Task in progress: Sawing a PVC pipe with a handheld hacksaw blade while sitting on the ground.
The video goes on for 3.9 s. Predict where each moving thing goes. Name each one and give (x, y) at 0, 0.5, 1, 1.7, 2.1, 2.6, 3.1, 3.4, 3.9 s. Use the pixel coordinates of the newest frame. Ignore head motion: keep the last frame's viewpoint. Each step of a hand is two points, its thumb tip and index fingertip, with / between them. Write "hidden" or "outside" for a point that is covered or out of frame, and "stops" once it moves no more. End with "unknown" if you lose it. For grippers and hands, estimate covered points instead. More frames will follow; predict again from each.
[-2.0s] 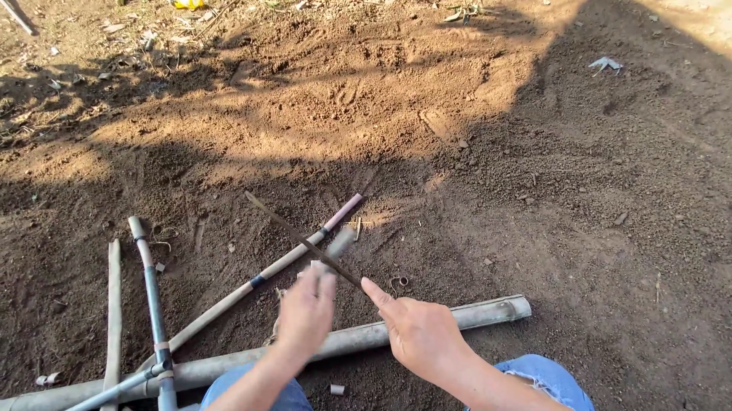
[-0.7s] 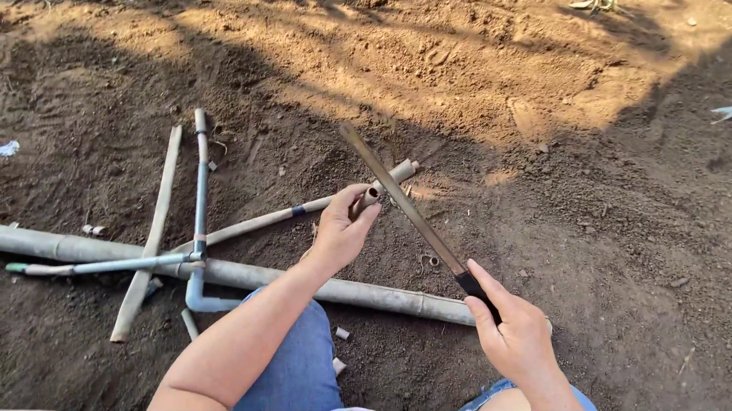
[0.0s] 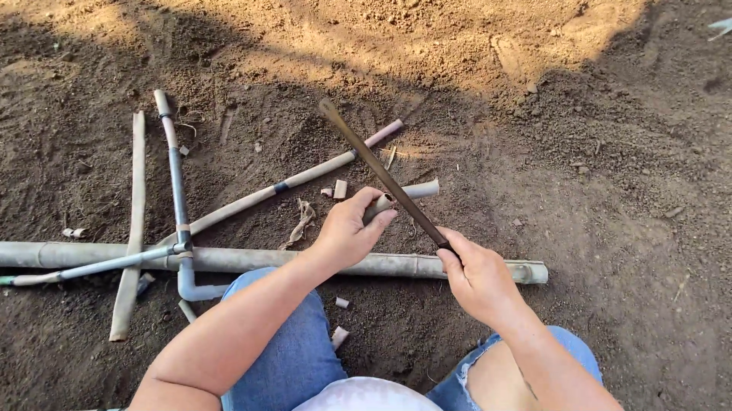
hacksaw blade with black taped handle: (393, 188) (380, 198) (377, 197) (382, 192) (384, 194) (391, 189) (375, 193) (370, 201) (387, 209)
short grey PVC pipe piece: (392, 198) (365, 177) (366, 185) (388, 201) (389, 200) (406, 218) (410, 222) (412, 240) (427, 238)
left hand: (391, 213)/(389, 206) (361, 183)/(370, 194) (364, 199)/(364, 194) (383, 216)/(381, 219) (386, 214)/(380, 215) (400, 237)/(395, 228) (398, 234)/(417, 218) (401, 243)/(423, 235) (428, 248)/(438, 246)
right hand: (443, 254)/(433, 231) (439, 260)/(425, 237) (438, 266)/(421, 244) (435, 262)/(419, 242) (437, 260)/(417, 240) (435, 258)/(454, 206) (429, 263)/(429, 223) (426, 269)/(423, 224) (439, 271)/(444, 226)

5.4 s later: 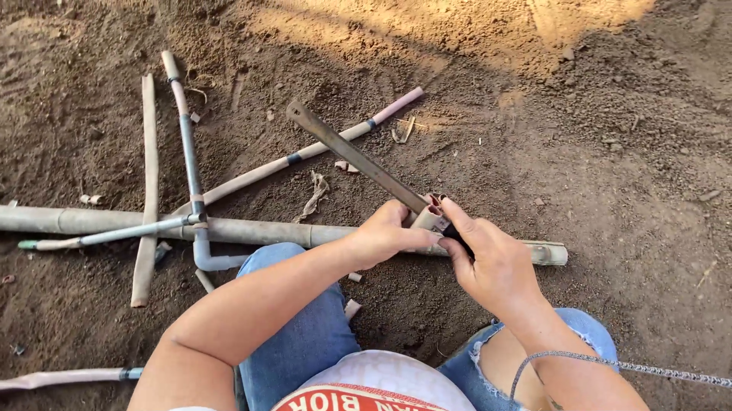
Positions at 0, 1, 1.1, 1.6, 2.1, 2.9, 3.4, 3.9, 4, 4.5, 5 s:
hacksaw blade with black taped handle: (381, 177) (430, 165) (432, 165) (438, 171) (428, 176) (439, 192) (435, 192) (436, 194) (436, 195) (422, 198) (420, 199)
short grey PVC pipe piece: (430, 215) (443, 194) (438, 185) (445, 192) (426, 174) (444, 216) (438, 209) (443, 210) (440, 211) (435, 215) (429, 214)
left hand: (437, 242)/(440, 224) (432, 219)/(443, 205) (427, 207)/(435, 190) (431, 215)/(436, 203) (416, 204)/(423, 201) (430, 241)/(438, 242) (428, 238)/(434, 243) (421, 227)/(432, 215) (421, 229)/(432, 215) (425, 223)/(426, 229) (423, 225)/(422, 235)
right hand: (443, 240)/(442, 201) (466, 233)/(451, 200) (467, 235)/(451, 200) (467, 235)/(451, 202) (455, 247)/(438, 213) (459, 245)/(441, 214) (453, 248)/(439, 212) (456, 245)/(436, 218) (453, 245)/(436, 214) (446, 250)/(429, 218) (443, 249)/(427, 220)

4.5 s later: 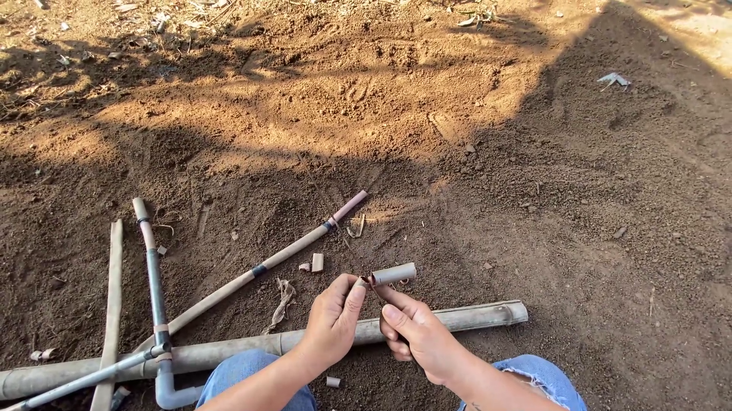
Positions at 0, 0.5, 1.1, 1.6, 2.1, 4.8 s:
hacksaw blade with black taped handle: (358, 268) (358, 270) (351, 269) (351, 270) (378, 267) (393, 244)
short grey PVC pipe piece: (369, 280) (367, 281) (360, 277) (347, 263) (384, 276) (403, 270)
left hand: (361, 288)/(366, 294) (364, 291)/(366, 301) (357, 290)/(360, 303) (343, 277)/(353, 289) (342, 287)/(332, 259) unknown
right hand: (385, 309)/(369, 284) (383, 309)/(368, 287) (380, 309)/(364, 285) (378, 315)/(363, 286) (397, 296)/(379, 276) (416, 288)/(397, 271)

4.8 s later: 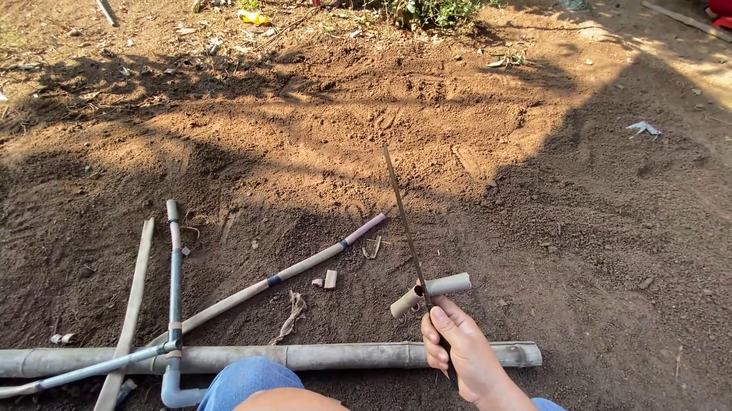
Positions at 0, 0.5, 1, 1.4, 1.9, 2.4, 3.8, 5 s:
hacksaw blade with black taped handle: (416, 263) (418, 267) (425, 266) (428, 272) (412, 274) (406, 266) (417, 263) (405, 278)
short grey PVC pipe piece: (423, 290) (422, 292) (430, 290) (432, 285) (418, 286) (414, 290) (422, 285) (407, 272)
right hand: (435, 309)/(418, 290) (436, 310)/(418, 292) (441, 314)/(426, 291) (439, 308)/(426, 286) (428, 314)/(413, 289) (426, 316)/(408, 302) (437, 318)/(423, 291) (426, 326)/(409, 296)

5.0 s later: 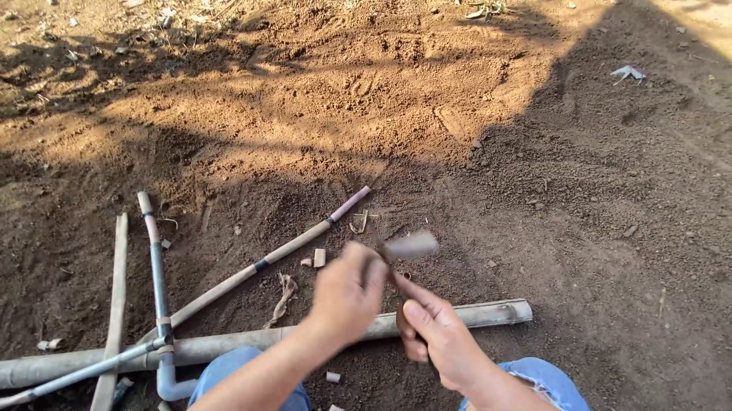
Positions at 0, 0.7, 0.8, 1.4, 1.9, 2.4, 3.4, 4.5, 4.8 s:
hacksaw blade with black taped handle: (383, 257) (396, 248) (395, 239) (397, 251) (400, 237) (379, 250) (369, 247) (377, 248) (376, 247)
short grey PVC pipe piece: (384, 251) (403, 264) (405, 264) (399, 258) (404, 254) (356, 215) (366, 236) (371, 233) (375, 238)
left hand: (379, 265)/(374, 265) (394, 276)/(389, 276) (392, 275)/(387, 270) (392, 274)/(387, 268) (392, 260)/(388, 265) (349, 229)/(346, 226) (358, 245)/(361, 250) (362, 243)/(362, 252) (367, 254)/(367, 257)
right hand: (408, 303)/(389, 274) (415, 296)/(400, 276) (418, 292)/(399, 278) (419, 299)/(402, 272) (426, 296)/(409, 270) (413, 310)/(398, 276) (403, 310)/(389, 274) (408, 308)/(394, 273) (408, 308)/(396, 270)

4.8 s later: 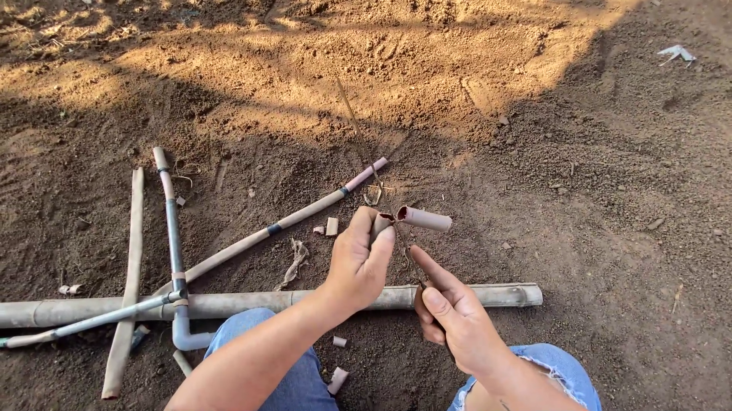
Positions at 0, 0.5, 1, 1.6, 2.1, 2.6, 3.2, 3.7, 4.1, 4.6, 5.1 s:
hacksaw blade with black taped handle: (396, 225) (392, 221) (422, 199) (401, 213) (398, 223) (376, 220) (370, 223) (397, 207) (391, 208) (385, 217) (384, 219)
short grey PVC pipe piece: (396, 216) (395, 217) (391, 208) (396, 218) (395, 221) (361, 208) (349, 194) (360, 201) (372, 207) stops
left hand: (387, 232)/(387, 235) (383, 233)/(392, 215) (388, 224)/(384, 208) (380, 228)/(383, 212) (381, 230)/(375, 226) (344, 197)/(348, 217) (328, 192)/(336, 208) (340, 193)/(343, 211) (347, 198)/(346, 206) (348, 201)/(349, 202) (347, 200)/(349, 200)
right hand: (425, 290)/(414, 250) (418, 307)/(407, 264) (436, 290)/(420, 259) (428, 288)/(415, 256) (428, 290)/(412, 260) (420, 293)/(402, 273) (415, 301)/(406, 277) (429, 288)/(410, 264) (424, 291)/(410, 263) (420, 293)/(404, 266) (418, 293)/(402, 267)

